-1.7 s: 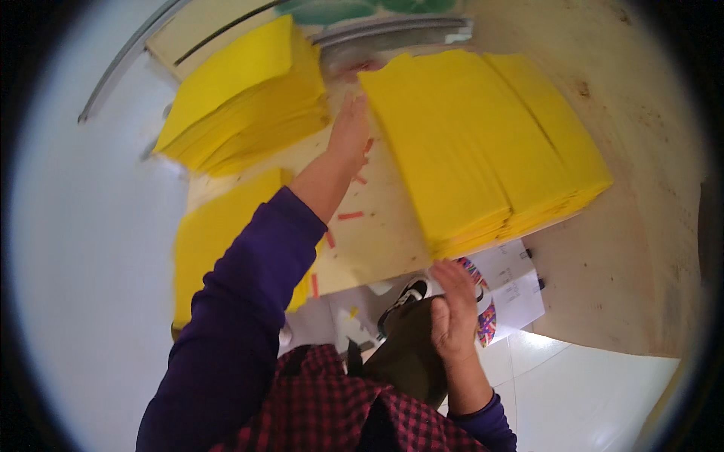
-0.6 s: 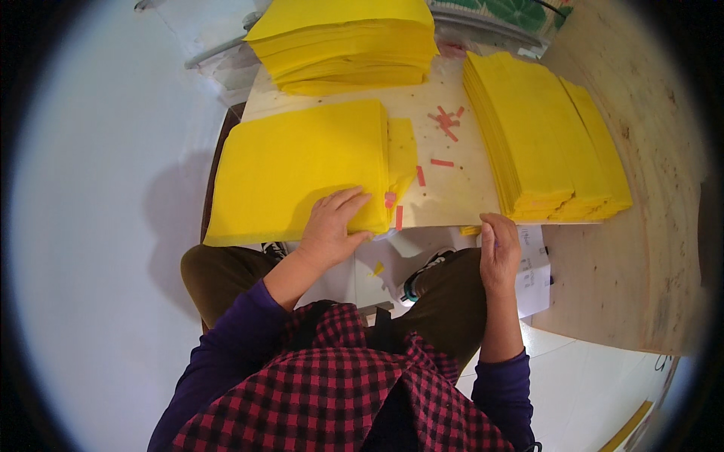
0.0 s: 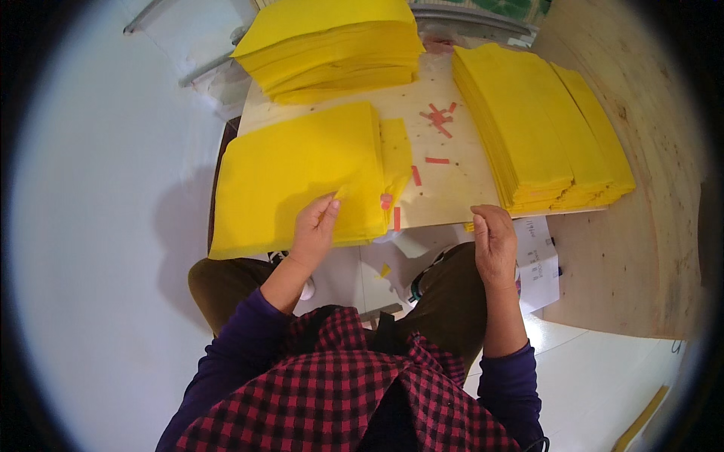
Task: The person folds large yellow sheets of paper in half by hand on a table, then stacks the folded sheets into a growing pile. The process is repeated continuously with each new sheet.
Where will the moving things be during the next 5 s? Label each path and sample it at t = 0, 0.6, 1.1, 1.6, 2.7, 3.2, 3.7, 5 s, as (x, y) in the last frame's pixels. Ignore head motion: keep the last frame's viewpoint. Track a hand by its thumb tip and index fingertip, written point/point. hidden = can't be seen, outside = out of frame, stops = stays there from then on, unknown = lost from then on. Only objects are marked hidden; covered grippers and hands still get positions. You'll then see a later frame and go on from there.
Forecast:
large yellow paper sheets: (301, 175) (301, 181) (301, 181) (303, 180) (315, 183) (314, 182) (318, 180) (304, 181)
left hand: (339, 205)/(342, 199) (305, 217)/(303, 194) (212, 193)/(218, 187) (235, 169)/(239, 168) (239, 158)/(241, 159) stops
right hand: (477, 217)/(478, 210) (475, 220)/(476, 214) (477, 212)/(478, 210) (472, 212)/(473, 210) (446, 203)/(446, 199) (409, 212)/(411, 203) (415, 211)/(419, 199) unknown

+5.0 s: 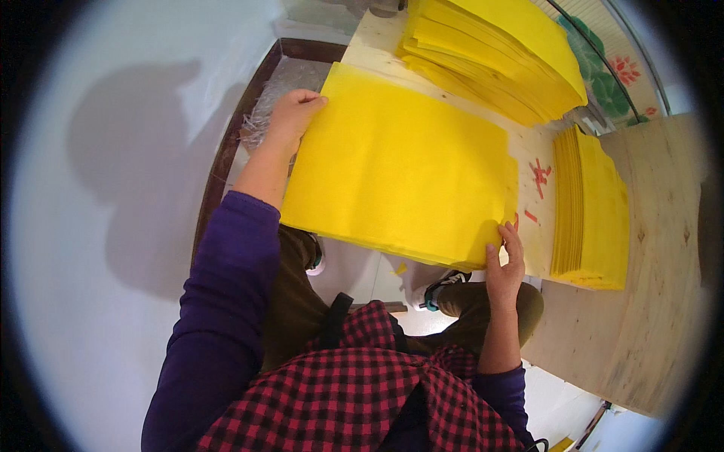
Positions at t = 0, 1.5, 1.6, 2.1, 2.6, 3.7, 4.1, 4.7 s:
left hand: (324, 99)/(324, 101) (304, 120)/(316, 111) (300, 119)/(316, 112) (328, 157)/(329, 151) (335, 157)/(341, 147) (337, 137)/(341, 129) (338, 146)/(346, 138) (330, 151)/(337, 143)

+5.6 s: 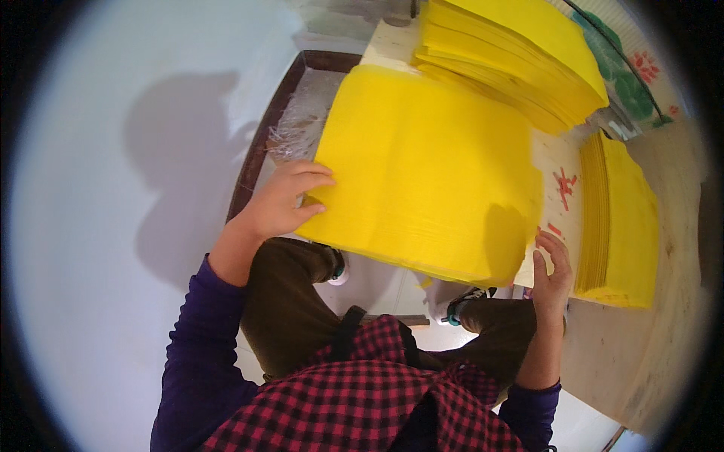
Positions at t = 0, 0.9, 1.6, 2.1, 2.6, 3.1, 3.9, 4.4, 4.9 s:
left hand: (317, 209)/(329, 183) (310, 196)/(314, 191) (306, 195)/(311, 188) (309, 195)/(312, 185) (310, 200)/(310, 195) (310, 208)/(312, 201) (300, 188)/(297, 183) (307, 195)/(299, 195) (306, 193)/(299, 197)
right hand: (537, 255)/(540, 240) (533, 254)/(535, 251) (514, 250)/(517, 239) (519, 248)/(523, 242) stops

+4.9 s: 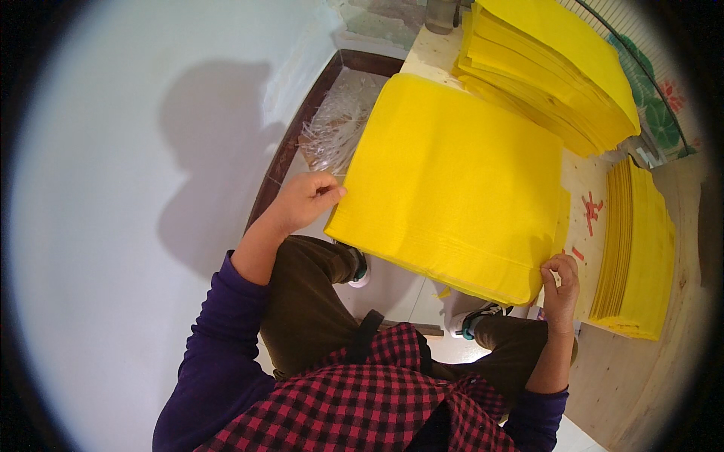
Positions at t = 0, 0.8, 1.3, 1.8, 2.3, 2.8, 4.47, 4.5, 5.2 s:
large yellow paper sheets: (450, 186) (458, 189) (477, 185) (477, 185) (477, 185) (477, 185) (481, 185) (481, 185) (472, 181)
small red paper strip: hidden hidden (547, 277) (547, 277) (547, 277) (547, 277) hidden hidden (536, 263)
left hand: (339, 193)/(332, 196) (331, 185)/(317, 186) (452, 249)/(464, 229) (493, 294)/(523, 246) (501, 292)/(521, 243) (503, 296)/(519, 240) (517, 292)/(525, 242) (517, 292)/(525, 242) (516, 266)/(521, 237)
right hand: (546, 271)/(549, 268) (550, 274)/(553, 267) (553, 282)/(550, 275) (543, 283)/(537, 275) (527, 291)/(521, 273) (510, 307)/(520, 274) (523, 260)/(518, 267) (522, 259)/(518, 267) (532, 260)/(526, 268)

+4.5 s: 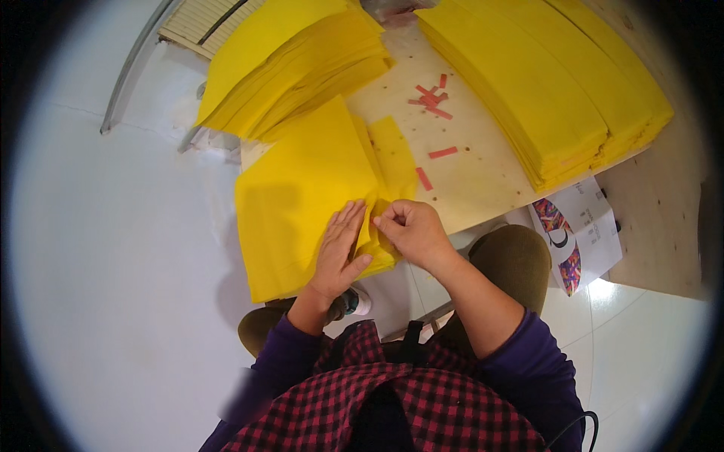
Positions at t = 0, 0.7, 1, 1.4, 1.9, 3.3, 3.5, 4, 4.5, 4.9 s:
small red paper strip: hidden (380, 215) (403, 199) (435, 168) stops
left hand: (373, 256)/(364, 206) (359, 235)/(361, 205) (355, 233)/(358, 206) (357, 234)/(359, 204) (365, 234)/(367, 203) (259, 276)/(245, 257) (260, 273)/(253, 257) (240, 263)/(241, 254) (250, 256)/(253, 249) (260, 253)/(262, 253)
right hand: (377, 219)/(385, 227) (389, 211)/(395, 220) (418, 196)/(419, 206) (461, 183)/(458, 179) (389, 214)/(374, 193) (387, 183)/(389, 174) (387, 179)/(386, 169) (384, 173)/(384, 166) (397, 177)/(398, 168) (397, 184)/(399, 167)

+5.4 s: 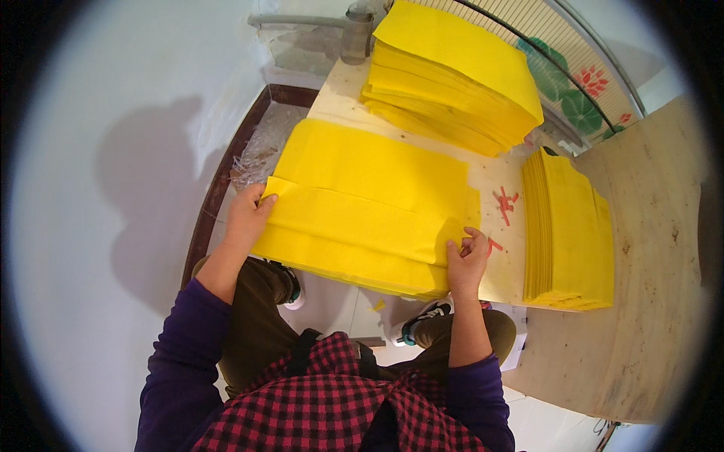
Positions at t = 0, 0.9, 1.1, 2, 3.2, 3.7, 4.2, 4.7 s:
left hand: (274, 196)/(268, 195) (261, 179)/(268, 166) (257, 177)/(268, 164) (344, 280)/(352, 230) (310, 249)/(297, 202) (379, 218)/(372, 180) (338, 207)/(328, 171) (283, 186)/(271, 155)
right hand: (450, 243)/(466, 229) (484, 241)/(477, 228) (481, 241)/(479, 229) (347, 274)/(375, 226) (401, 261)/(440, 231) (357, 229)/(378, 193) (390, 231)/(421, 203) (418, 235)/(450, 208)

